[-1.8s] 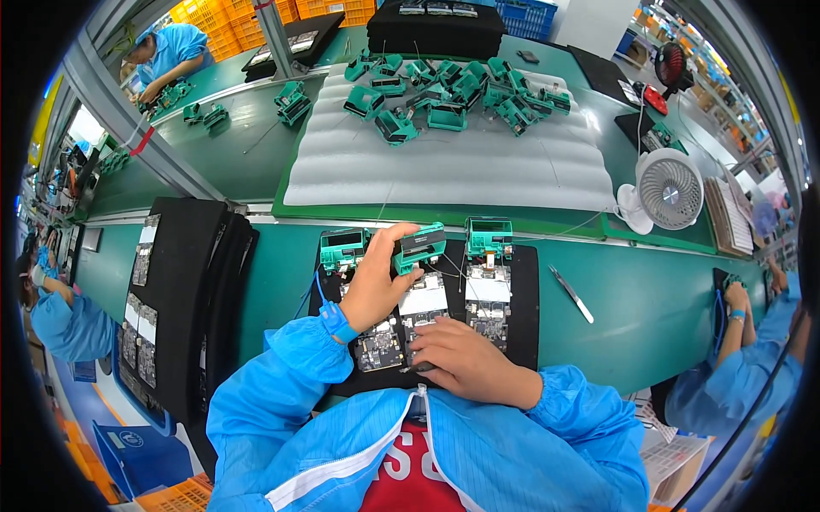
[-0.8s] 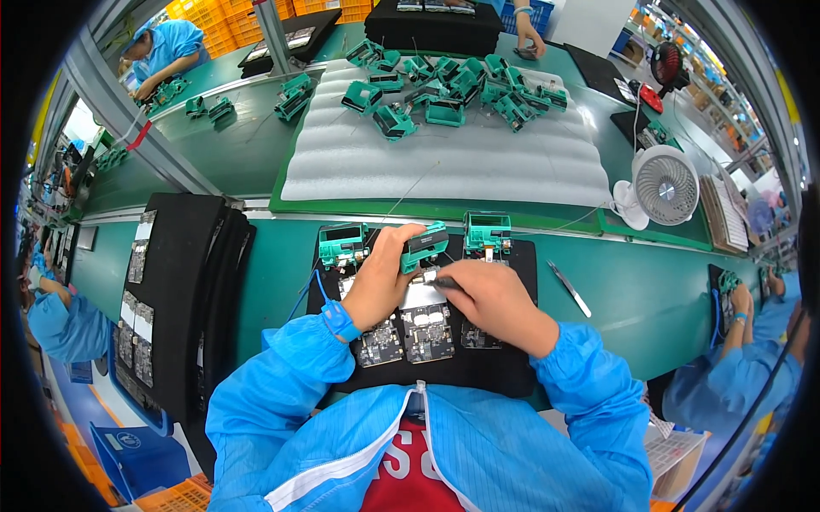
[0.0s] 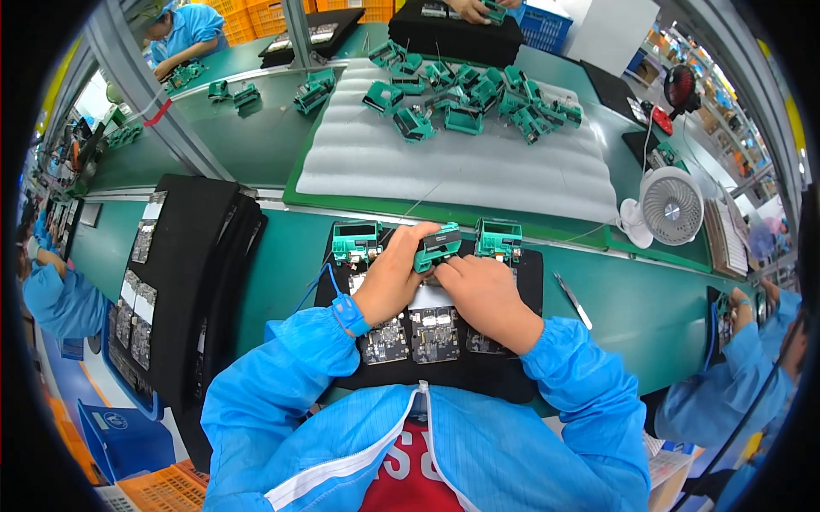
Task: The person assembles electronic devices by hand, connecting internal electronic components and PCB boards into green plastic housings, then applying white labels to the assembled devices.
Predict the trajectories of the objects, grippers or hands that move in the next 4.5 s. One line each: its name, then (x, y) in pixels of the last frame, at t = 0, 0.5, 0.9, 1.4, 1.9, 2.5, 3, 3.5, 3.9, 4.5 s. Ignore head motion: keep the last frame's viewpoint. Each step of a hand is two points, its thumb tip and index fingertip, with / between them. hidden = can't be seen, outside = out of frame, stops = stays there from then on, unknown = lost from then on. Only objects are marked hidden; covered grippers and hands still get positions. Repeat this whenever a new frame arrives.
green plastic housing: (355, 241) (355, 241) (360, 245) (376, 237) (377, 244) (381, 244) (391, 247) (392, 253) (367, 242) (655, 276)
small dark flat tool: (461, 307) (465, 320) (403, 341) (396, 334) (397, 332) (396, 334) (400, 287) (423, 297) (441, 304) (573, 343)
left hand: (427, 270)/(437, 227) (400, 258)/(403, 219) (356, 257)/(348, 217) (377, 264)/(368, 216) (376, 274)/(369, 221) (377, 271)/(371, 221) (374, 268)/(373, 219) (367, 274)/(374, 225) (362, 269)/(343, 215) (318, 235)/(318, 205)
right hand: (448, 289)/(446, 280) (468, 329)/(463, 316) (414, 346)/(402, 333) (398, 340)/(398, 323) (399, 342)/(395, 327) (400, 343)/(395, 324) (399, 301)/(397, 286) (389, 293)/(384, 284) (436, 310)/(440, 297) (518, 335)/(536, 321)

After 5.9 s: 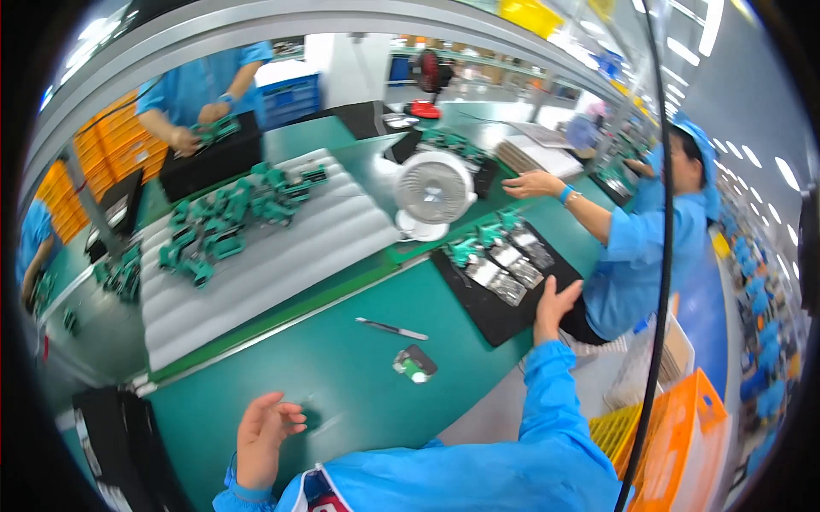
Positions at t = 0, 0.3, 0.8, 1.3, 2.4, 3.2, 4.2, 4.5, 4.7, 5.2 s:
black foam tray: (118, 448) (118, 448) (118, 448) hidden (292, 395) stops
circuit board with white label: (88, 440) (88, 440) (88, 440) (92, 448) (285, 356) (309, 387) stops
circuit board with white label: hidden hidden hidden hidden (256, 413) (282, 407) stops
circuit board with white label: hidden hidden hidden hidden (228, 381) (253, 426) stops
metal tweezers: (392, 329) (392, 329) (392, 329) (392, 329) (392, 329) (385, 323) (339, 365) (338, 374) (330, 376) (329, 374)
left hand: (274, 414)/(279, 393) (251, 471)/(244, 454) unknown
right hand: (548, 277)/(575, 274) (427, 292)/(417, 277) (143, 383)/(133, 366) (151, 422)/(139, 402) (311, 394)/(290, 363) (393, 327)/(394, 312) (344, 372)/(350, 364) (346, 381)/(349, 375) (341, 383)/(342, 376) (341, 382)/(332, 371)

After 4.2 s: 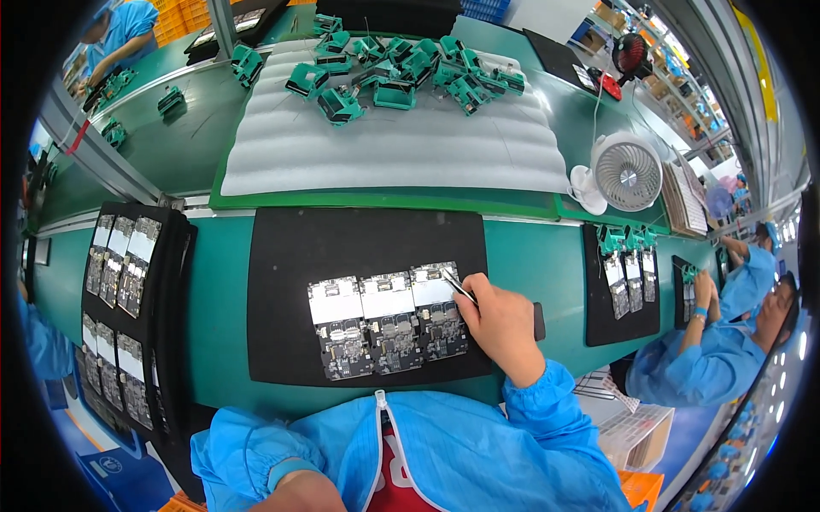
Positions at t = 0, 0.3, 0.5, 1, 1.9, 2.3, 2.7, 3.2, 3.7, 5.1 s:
metal tweezers: (459, 287) (451, 294) (443, 293) (441, 290) (444, 302) (417, 308) (413, 306) (401, 305) (398, 291) (372, 284)
left hand: (246, 485)/(230, 487) (413, 357)/(420, 336) (430, 369)/(442, 332) (433, 364)/(442, 331) unknown
right hand: (457, 296)/(468, 291) (453, 306)/(460, 300) (447, 305)/(454, 298) (447, 304)/(444, 288) (439, 308)/(439, 294) (413, 315)/(415, 302) (409, 312)/(416, 303) (403, 316)/(406, 304) (405, 316)/(402, 298) (381, 300)/(375, 273)

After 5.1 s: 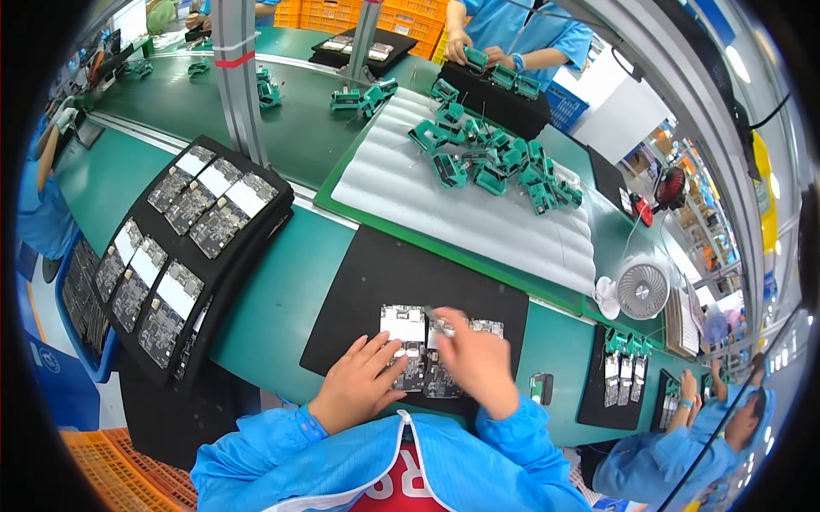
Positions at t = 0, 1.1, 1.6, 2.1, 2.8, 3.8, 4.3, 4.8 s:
metal tweezers: (438, 323) hidden hidden hidden hidden hidden (558, 346) (558, 346)
green plastic housing: hidden hidden (368, 111) (349, 120) (461, 250) (513, 268) (518, 285) (497, 279)
green plastic housing: hidden hidden (373, 96) (346, 93) (436, 242) (445, 259) stops
green plastic housing: (346, 100) (346, 100) (345, 107) (323, 106) (333, 235) (376, 240) stops
left hand: (401, 394)/(404, 360) (403, 336)/(416, 316) (392, 335)/(404, 321) (380, 289)/(378, 256) (317, 224)/(318, 208) (482, 240)/(488, 209) (516, 305)/(515, 263) (483, 302)/(498, 261)
right hand: (440, 337)/(443, 315) (406, 121)/(395, 103) (382, 109)/(363, 102) (360, 116)/(348, 114) (450, 251)/(437, 228) (496, 255)/(491, 240) (524, 294)/(524, 269) (530, 388)/(548, 374)

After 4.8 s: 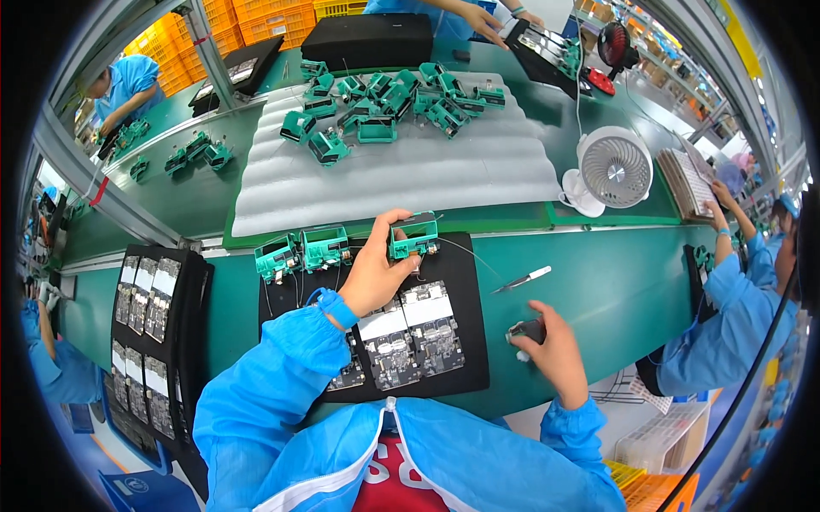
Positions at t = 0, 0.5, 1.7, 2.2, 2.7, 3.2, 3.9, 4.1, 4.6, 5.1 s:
small dark flat tool: (528, 333) (461, 313) (428, 295) (453, 312) (479, 329) (414, 349) (408, 357) (406, 370) stops
green plastic housing: (414, 236) (413, 249) (428, 262) (432, 258) (440, 262) stops
green plastic housing: (324, 247) (324, 247) (324, 247) (324, 247) (335, 246) (346, 245) (374, 261) (377, 270) stops
left hand: (416, 264)/(409, 215) (421, 282)/(406, 232) (417, 287)/(425, 243) (417, 288)/(430, 242) (380, 245)/(367, 214) (344, 264)/(332, 225) (378, 288)/(374, 244) (377, 298)/(375, 256) stops
right hand: (516, 335)/(532, 312) (446, 319)/(455, 308) (440, 300)/(437, 290) (440, 299)/(436, 293) (478, 332)/(476, 324) (425, 349)/(415, 340) (410, 364)/(407, 348) (408, 380)/(403, 365) stops

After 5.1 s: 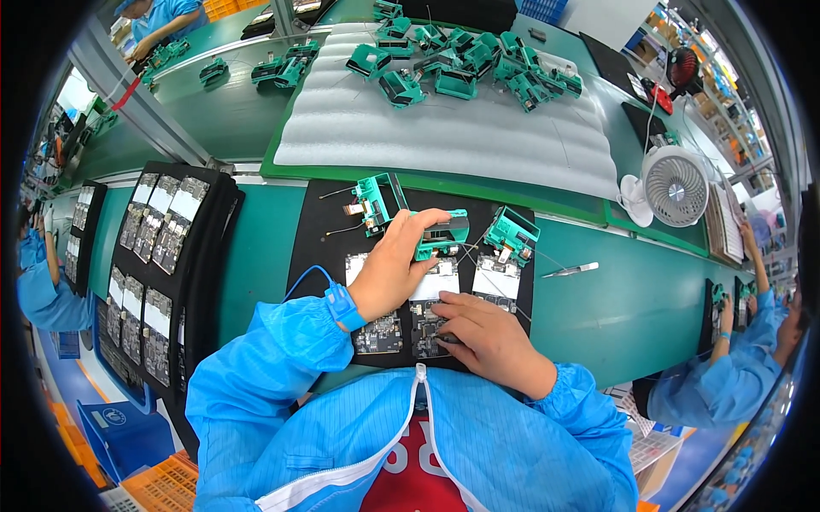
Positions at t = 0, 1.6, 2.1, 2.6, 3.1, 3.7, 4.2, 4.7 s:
small dark flat tool: (447, 338) (450, 334) (455, 322) (460, 309) (465, 296) (396, 345) (392, 351) (391, 351)
green plastic housing: (381, 201) (381, 201) (381, 201) (381, 201) (366, 199) (352, 198) (348, 231) (347, 239)
left hand: (433, 262)/(443, 217) (433, 260)/(447, 213) (424, 262)/(450, 210) (424, 261)/(449, 209) (418, 212)/(423, 163) (360, 221)/(368, 175) (368, 261)/(358, 204) (366, 272)/(358, 209)
right hand: (445, 345)/(449, 333) (446, 337)/(449, 324) (448, 279)/(448, 271) (450, 278)/(447, 270) (461, 299)/(461, 291) (400, 355)/(393, 343) (394, 360)/(383, 345) (391, 360)/(380, 343)

